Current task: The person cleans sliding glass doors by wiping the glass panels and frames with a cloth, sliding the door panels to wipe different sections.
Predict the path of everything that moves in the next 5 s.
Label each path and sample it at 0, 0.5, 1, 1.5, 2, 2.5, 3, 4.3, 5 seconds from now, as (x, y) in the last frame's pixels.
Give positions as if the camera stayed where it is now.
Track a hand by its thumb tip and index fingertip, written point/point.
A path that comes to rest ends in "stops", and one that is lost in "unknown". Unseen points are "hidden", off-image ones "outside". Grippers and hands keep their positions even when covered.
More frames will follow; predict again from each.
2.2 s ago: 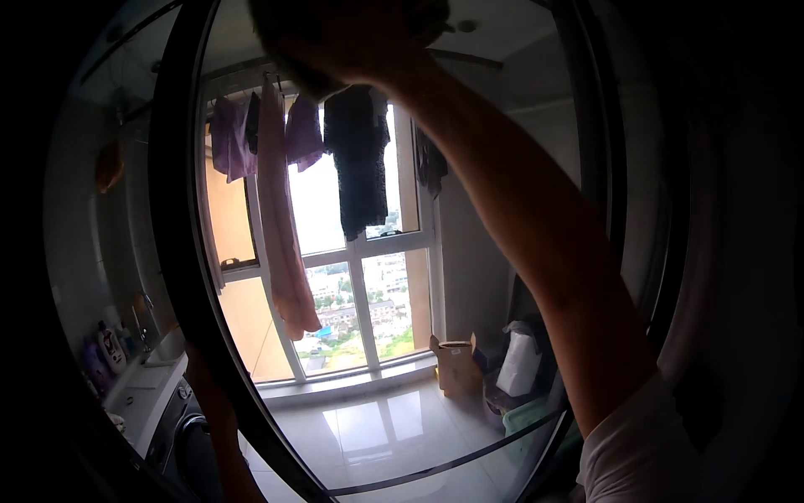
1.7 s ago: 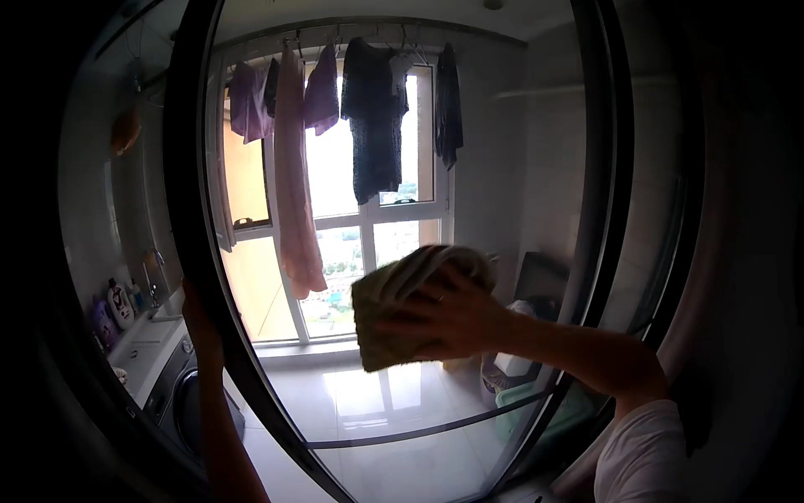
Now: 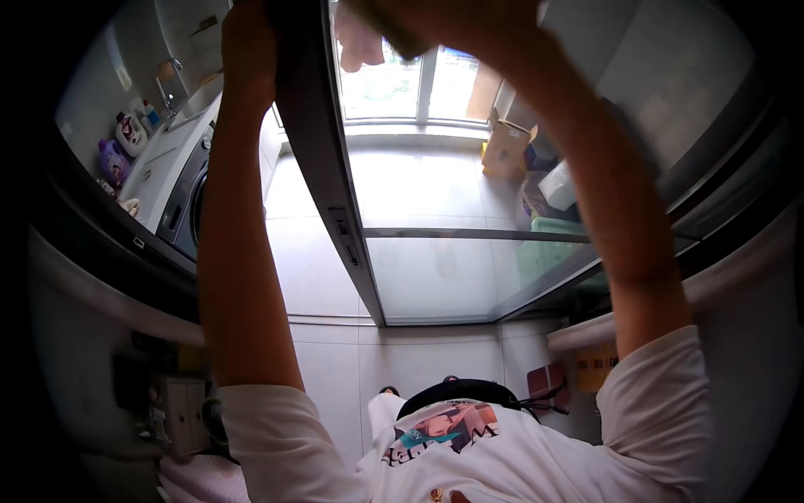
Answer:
green cleaning cloth: (400, 23) (509, 167) (565, 213) (593, 240) (464, 182) (603, 232) (409, 255) (710, 102) (626, 175)
left hand: (212, 11)/outside outside (241, 8)/outside (225, 14)/outside outside outside (251, 4)/outside (233, 0)/(271, 0) (299, 429)/(295, 331)
right hand: (339, 22)/outside (474, 195)/(471, 156) unknown

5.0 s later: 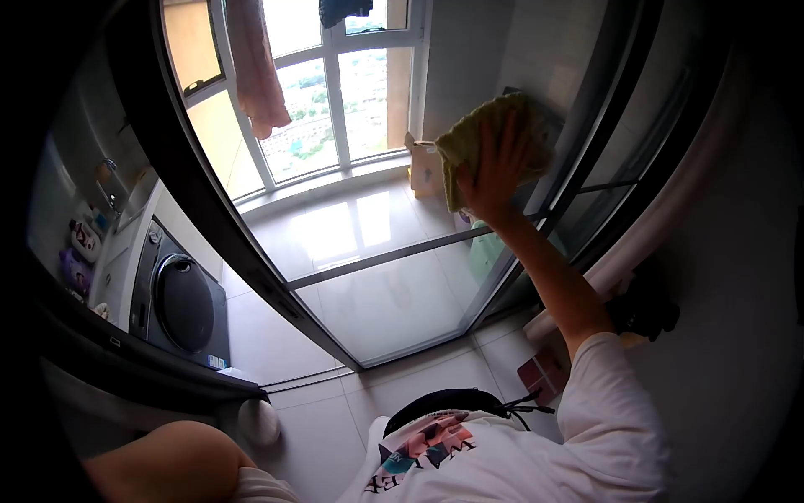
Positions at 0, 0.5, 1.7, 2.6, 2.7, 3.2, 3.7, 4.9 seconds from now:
green cleaning cloth: (494, 148) outside (222, 94) (166, 2) (184, 67) (520, 34) (579, 162) (623, 48)
left hand: (199, 416)/(182, 344) (204, 378)/(191, 310) (169, 218)/(218, 195) (179, 225)/(217, 197) (179, 225)/(217, 196) (174, 222)/(207, 204) (169, 231)/(189, 211) (187, 228)/(174, 220)
right hand: (462, 165)/(484, 120) (423, 15)/outside (197, 170)/(167, 129) unknown

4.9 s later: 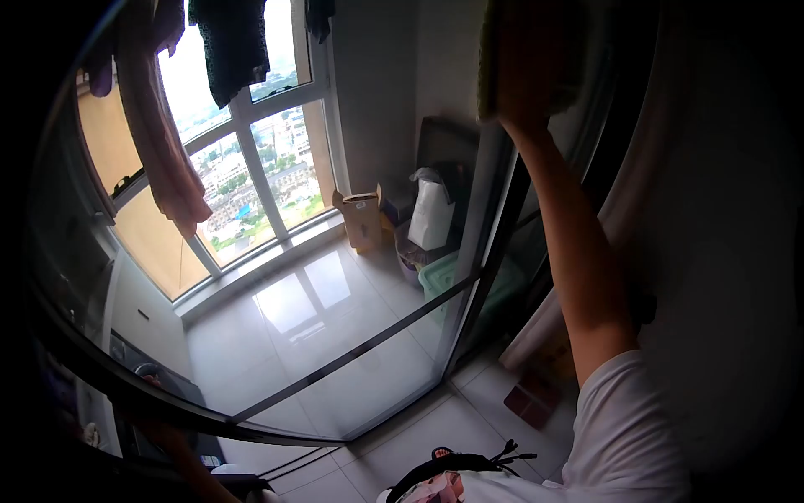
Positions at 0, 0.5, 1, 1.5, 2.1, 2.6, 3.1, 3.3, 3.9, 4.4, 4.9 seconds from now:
green cleaning cloth: (530, 57) (480, 262) (368, 363) (344, 392) (407, 340) (414, 328) (327, 318) (464, 248) (266, 406) (433, 283) (405, 328)
left hand: (129, 390)/(118, 379) (135, 386)/(117, 377) (118, 400)/(128, 372) (115, 403)/(123, 370) (117, 402)/(120, 369) stops
right hand: (485, 34)/outside (478, 251)/(501, 235) (357, 355)/(385, 355) (349, 379)/(364, 381) (395, 318)/(421, 310) (400, 314)/(408, 303) (304, 352)/(298, 316) (431, 266)/(464, 232) (261, 425)/(252, 415) (399, 306)/(442, 273) (365, 326)/(379, 321)

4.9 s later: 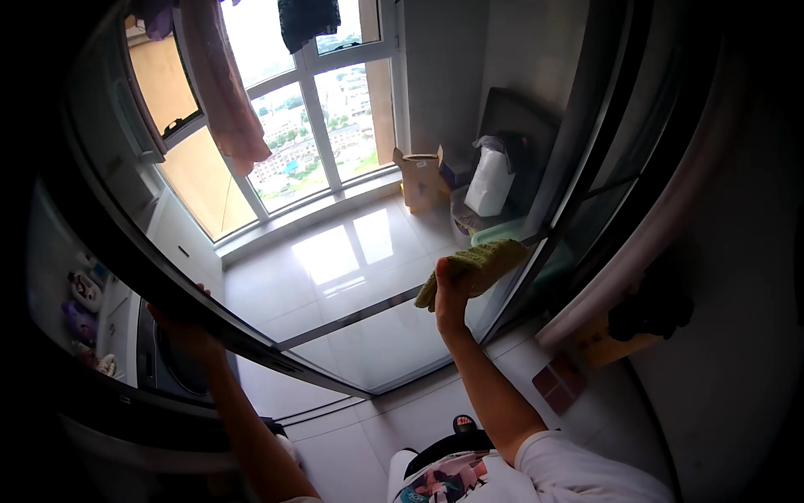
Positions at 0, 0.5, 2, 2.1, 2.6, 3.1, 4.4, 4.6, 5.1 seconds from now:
green cleaning cloth: (475, 269) (467, 272) (413, 343) (448, 328) (513, 230) (477, 280) (462, 290) (514, 284) (391, 342)
left hand: (152, 309)/(163, 282) (158, 302)/(159, 284) (151, 321)/(166, 291) (152, 321)/(160, 294) (159, 310)/(149, 298) (148, 318)/(165, 291) (224, 348)/(212, 329) (220, 348)/(203, 330) (280, 370)/(282, 347)
right hand: (438, 260)/(449, 260) (424, 267)/(430, 271) (429, 317)/(410, 313) (464, 305)/(447, 299) (484, 254)/(526, 224) (439, 294)/(463, 280) (441, 310)/(450, 286) (492, 290)/(521, 267) (372, 363)/(375, 346)

